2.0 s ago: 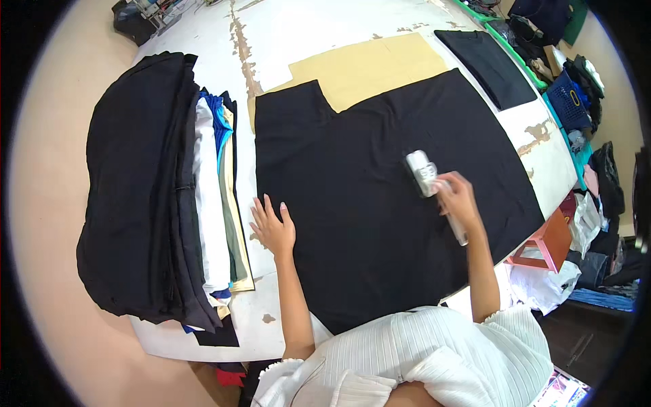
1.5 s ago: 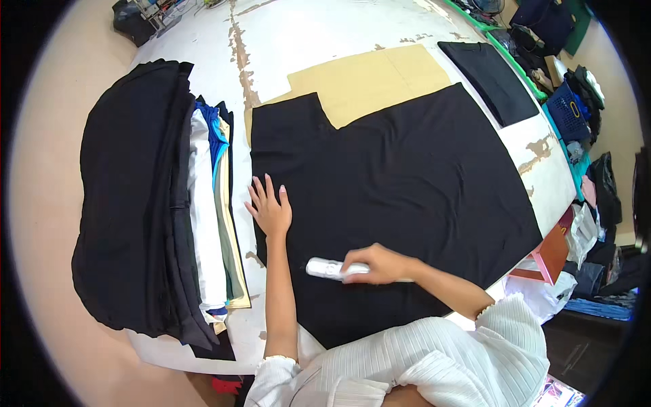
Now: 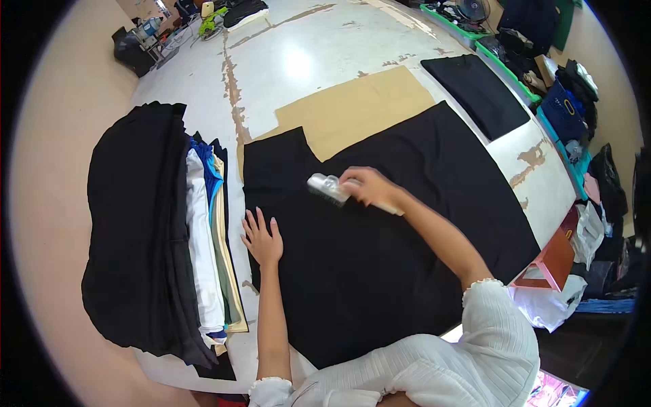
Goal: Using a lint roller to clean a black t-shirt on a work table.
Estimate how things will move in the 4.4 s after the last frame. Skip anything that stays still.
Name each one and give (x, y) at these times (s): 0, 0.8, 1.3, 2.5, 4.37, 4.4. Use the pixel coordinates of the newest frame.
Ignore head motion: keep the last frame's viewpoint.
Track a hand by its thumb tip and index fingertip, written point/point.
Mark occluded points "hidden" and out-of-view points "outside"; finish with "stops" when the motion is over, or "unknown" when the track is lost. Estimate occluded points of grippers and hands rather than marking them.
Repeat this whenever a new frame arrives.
white long-handled lint brush: (352, 192) (454, 159) (428, 221) (421, 332) (474, 295) (483, 284)
left hand: (273, 221)/(257, 209) (275, 217)/(259, 205) (308, 267)/(280, 255) (283, 282)/(265, 269) unknown
right hand: (348, 185)/(345, 185) (448, 153)/(447, 153) (432, 223)/(430, 217) (426, 334)/(424, 325) (469, 297)/(462, 300) (482, 284)/(476, 287)

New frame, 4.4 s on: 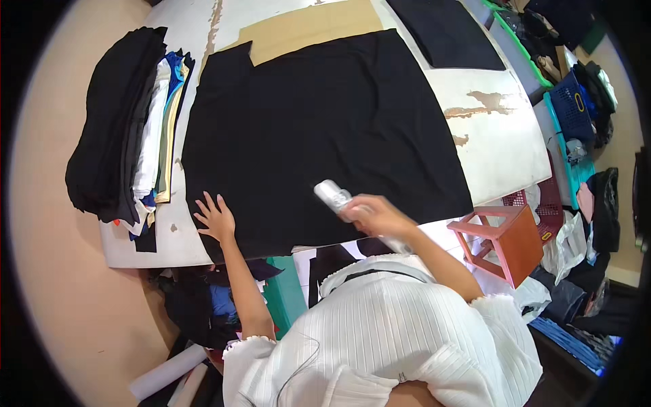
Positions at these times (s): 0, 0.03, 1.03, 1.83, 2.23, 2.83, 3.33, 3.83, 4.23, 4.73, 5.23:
white long-handled lint brush: (358, 214) (374, 206) (468, 215) (404, 181) (440, 149) (467, 132) (466, 133) (466, 134) (466, 135) (477, 139) (473, 152)
black t-shirt: (313, 142) (313, 142) (313, 142) (313, 142) (313, 142) (313, 142) (326, 145) (322, 148) stops
right hand: (349, 212)/(344, 215) (370, 203)/(366, 207) (467, 199)/(462, 195) (401, 183)/(398, 182) (437, 138)/(433, 140) (442, 131)/(452, 131) (445, 134)/(449, 136) (438, 136)/(450, 135) (440, 137)/(450, 136) (455, 139)/(461, 141) (452, 155)/(460, 155)

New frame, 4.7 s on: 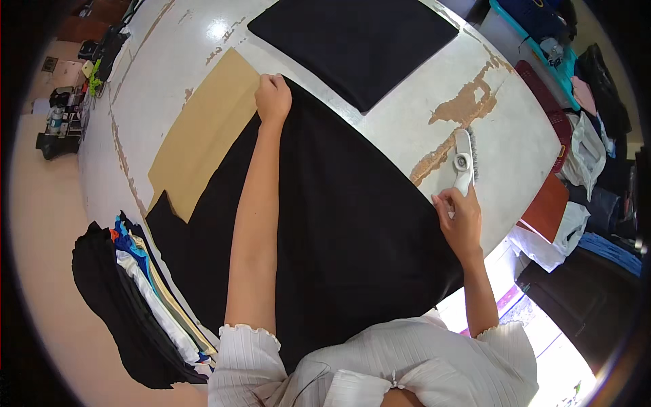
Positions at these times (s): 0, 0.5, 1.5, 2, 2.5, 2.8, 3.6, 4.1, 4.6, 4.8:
white long-handled lint brush: (463, 184) (463, 201) (480, 206) (488, 226) (390, 274) (446, 259) (319, 322) (322, 248) (382, 136) (280, 275)
left hand: (275, 74)/(276, 82) (284, 71)/(281, 79) (262, 108)/(253, 111) (223, 228)/(209, 217) (228, 255)/(210, 250) unknown
right hand: (435, 200)/(443, 199) (438, 219)/(447, 215) (450, 229)/(465, 226) (460, 237)/(465, 231) (391, 274)/(385, 270) (446, 260)/(440, 253) (314, 326)/(314, 325) (324, 248)/(322, 251) (351, 132)/(351, 135) (277, 279)/(279, 278)

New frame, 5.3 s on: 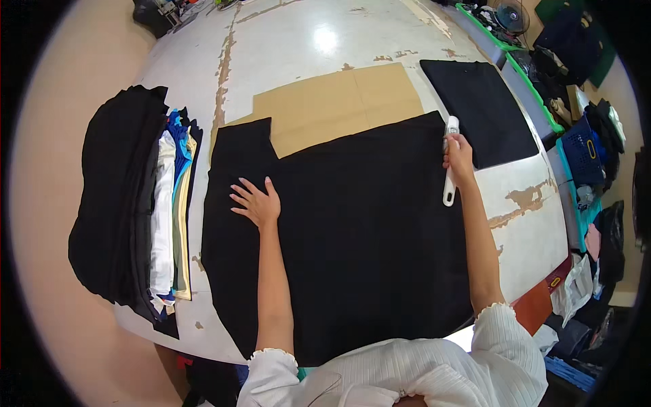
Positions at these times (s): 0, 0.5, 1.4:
white long-handled lint brush: (451, 155) (374, 156) (393, 187)
right hand: (438, 139)/(433, 139) (361, 143)/(358, 147) (393, 182)/(387, 185)

